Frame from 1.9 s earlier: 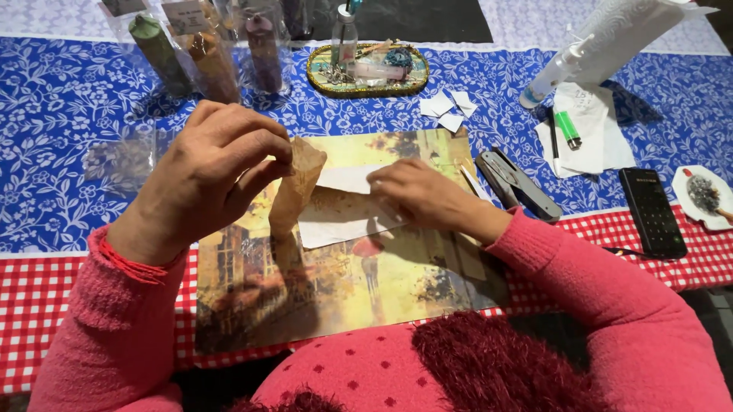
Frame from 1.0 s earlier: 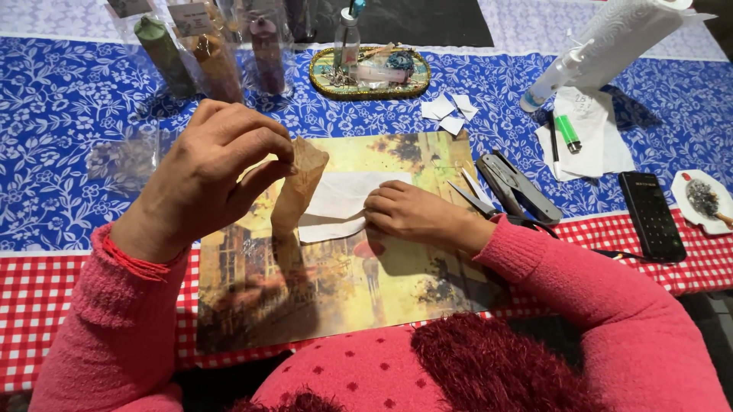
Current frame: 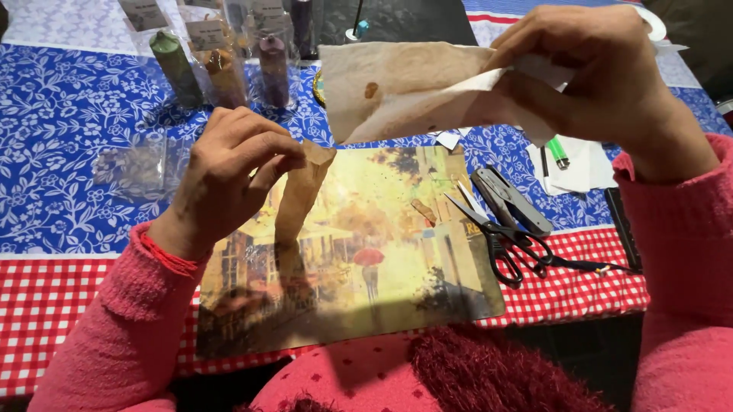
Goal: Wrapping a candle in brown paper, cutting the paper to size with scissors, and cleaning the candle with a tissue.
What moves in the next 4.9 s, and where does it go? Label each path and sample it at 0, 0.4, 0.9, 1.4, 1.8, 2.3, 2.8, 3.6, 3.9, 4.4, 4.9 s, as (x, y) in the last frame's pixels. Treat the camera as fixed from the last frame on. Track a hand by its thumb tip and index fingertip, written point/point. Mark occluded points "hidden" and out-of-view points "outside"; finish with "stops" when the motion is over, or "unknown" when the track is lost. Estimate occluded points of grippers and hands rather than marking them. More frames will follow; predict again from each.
stained white paper towel: (429, 92) (405, 94) (392, 91) (396, 113) (398, 98) (393, 90) (376, 90) (372, 92) (372, 89) (372, 95) (381, 95)
left hand: (294, 157)/(293, 152) (299, 156)/(292, 151) (303, 156)/(295, 151) (315, 168)/(302, 151) (317, 172)/(303, 155) (315, 166)/(308, 149) (318, 163)/(309, 152) (320, 164)/(313, 153) (321, 159)/(310, 150) (319, 153)/(309, 147) (320, 150)/(308, 148)
right hand: (510, 79)/(506, 64) (473, 73)/(471, 58) (461, 74)/(448, 55) (464, 87)/(460, 63) (457, 81)/(459, 52) (459, 70)/(460, 38) (437, 62)/(435, 36) (433, 67)/(430, 39) (434, 63)/(432, 43) (418, 91)/(439, 63) (413, 99)/(420, 55)

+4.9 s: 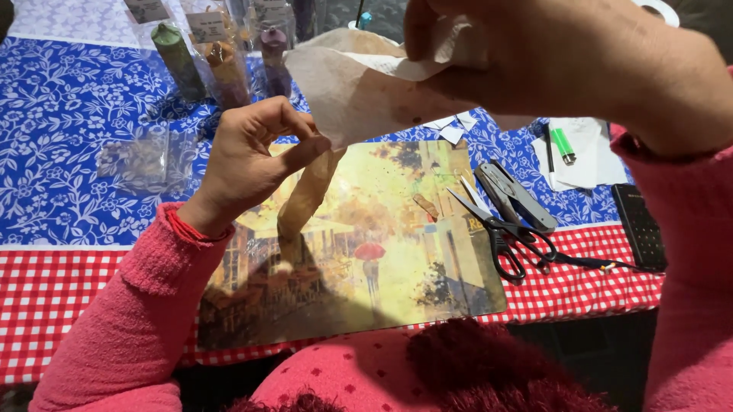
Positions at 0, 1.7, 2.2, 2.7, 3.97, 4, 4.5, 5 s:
stained white paper towel: (384, 88) hidden (373, 72) (375, 72) (368, 65) (374, 66) (380, 72) (384, 71)
left hand: (322, 145)/(309, 143) (314, 141)/(316, 112) (314, 146)/(314, 119) (309, 150)/(301, 148) (308, 140)/(308, 132) (308, 141)/(308, 131) (311, 146)/(309, 140) (310, 149)/(307, 145)

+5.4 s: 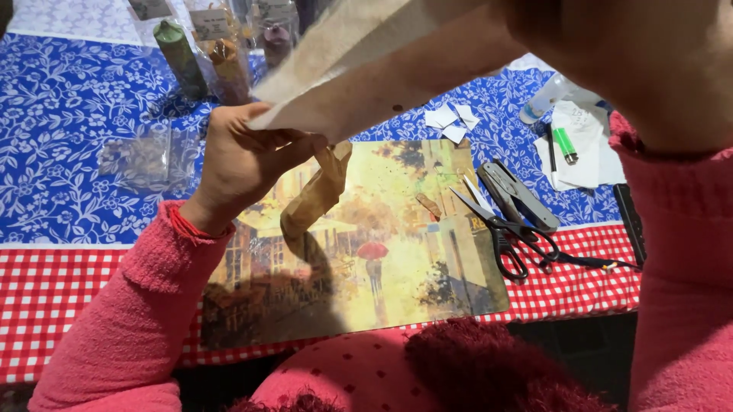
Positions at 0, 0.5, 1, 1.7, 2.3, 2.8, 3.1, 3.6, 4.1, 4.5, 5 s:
stained white paper towel: (389, 59) (390, 60) (393, 64) (397, 62) (399, 61) (398, 60) (404, 59) (418, 57) (369, 74) (411, 67) (449, 82)
left hand: (316, 143)/(320, 122) (315, 140)/(316, 125) (318, 141)/(318, 128) (320, 139)/(323, 119) (322, 145)/(325, 133) (321, 140)/(323, 126) (323, 141)/(328, 125) (328, 137)/(316, 136) (339, 142)/(329, 141) (341, 149)/(336, 137) (339, 147)/(338, 113)
right hand: (470, 89)/(473, 78) (514, 95)/(514, 84) (563, 93)/(561, 81) (633, 76)/(622, 65) (669, 76)/(648, 66) (683, 79)/(657, 69) unknown

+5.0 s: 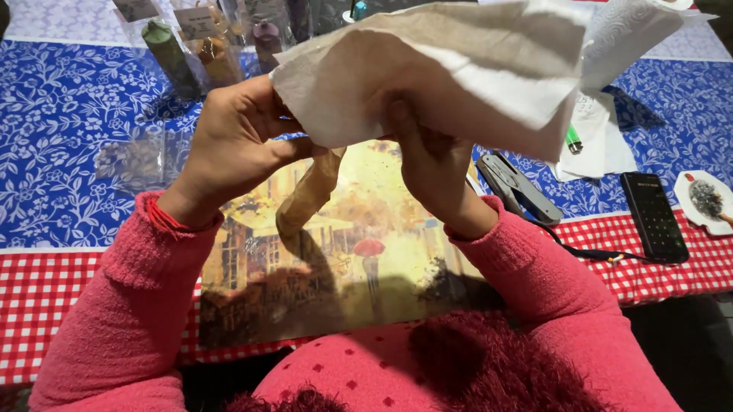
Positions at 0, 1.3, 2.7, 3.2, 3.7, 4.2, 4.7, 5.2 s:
brown paper sleeve: (312, 190) (312, 184) (343, 182) (349, 182) (337, 187) (369, 192) (383, 195) (382, 191)
stained white paper towel: (429, 74) (442, 61) (530, 94) (528, 96) (510, 81) (508, 77) (504, 78) (509, 73)
left hand: (320, 145)/(317, 111) (323, 116)/(322, 101) (390, 142)/(402, 141) (396, 145)/(395, 137) (357, 148)/(360, 140) (360, 158)/(360, 147) (383, 159)/(372, 149) (378, 161)/(386, 149)
right hand: (400, 111)/(397, 99) (416, 78)/(398, 64) (503, 109)/(481, 102) (504, 110)/(486, 101) (482, 102)/(456, 88) (473, 99)/(442, 92) (472, 98)/(434, 106) (479, 95)/(441, 101)

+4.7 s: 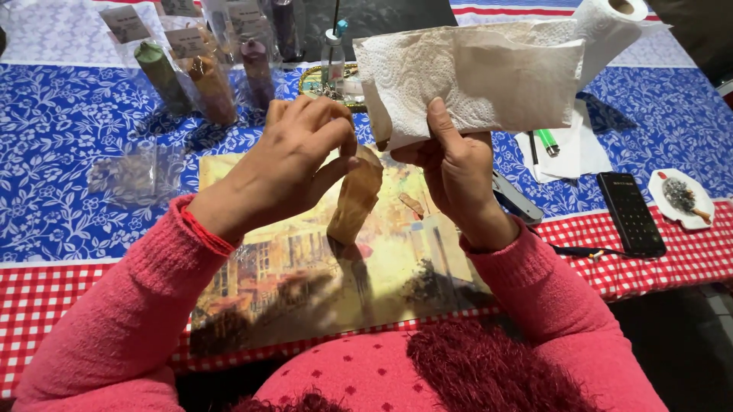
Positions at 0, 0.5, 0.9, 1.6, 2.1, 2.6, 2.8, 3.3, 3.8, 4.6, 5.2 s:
brown paper sleeve: (356, 197) (356, 193) (346, 176) (341, 184) (341, 183) (342, 183) (343, 184) (342, 181) (339, 192) (337, 190) (336, 210)
stained white paper towel: (467, 82) (472, 77) (478, 67) (457, 77) (439, 79) (394, 103) (393, 85) (399, 88) (393, 91) (384, 93) (381, 89)
left hand: (355, 162)/(343, 153) (351, 164)/(359, 153) (349, 158)/(342, 152) (351, 163)/(341, 156) (354, 163)/(342, 154) (354, 154)/(335, 137) (356, 150)/(326, 119) (357, 156)/(330, 108) (379, 138)/(356, 105) (363, 151)/(353, 119) (362, 122)/(363, 109)
right hand: (439, 102)/(405, 111) (446, 99)/(411, 106) (448, 87)/(425, 74) (431, 98)/(422, 81) (425, 90)/(418, 75) (411, 103)/(423, 76) (410, 105)/(422, 69) (403, 99)/(421, 75) (390, 107)/(417, 77) (385, 97)/(410, 71) (382, 99)/(412, 70)

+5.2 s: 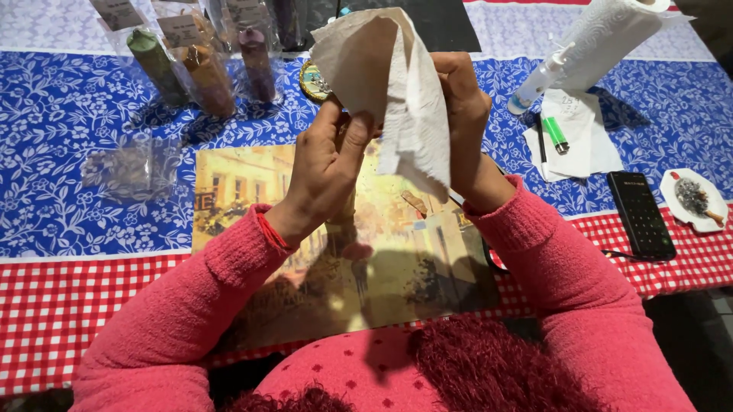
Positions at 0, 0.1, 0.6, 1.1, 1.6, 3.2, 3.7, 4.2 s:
brown paper sleeve: (342, 208) (344, 204) (345, 192) (347, 192) (346, 194) (351, 178) stops
stained white paper towel: (389, 85) (396, 68) (418, 57) (397, 79) (414, 54) (393, 48) (380, 54) (375, 53)
left hand: (370, 119)/(370, 106) (361, 117)/(370, 113) (357, 107)/(364, 76) (378, 142)/(376, 101) (360, 119)/(364, 83) (349, 117)/(369, 112) (348, 128)/(353, 110) (344, 122)/(346, 97)
right hand: (391, 95)/(422, 65) (414, 95)/(424, 61) (428, 101)/(421, 63) (414, 90)/(415, 54) (423, 79)/(417, 49) outside outside/(575, 6) outside/(544, 4)

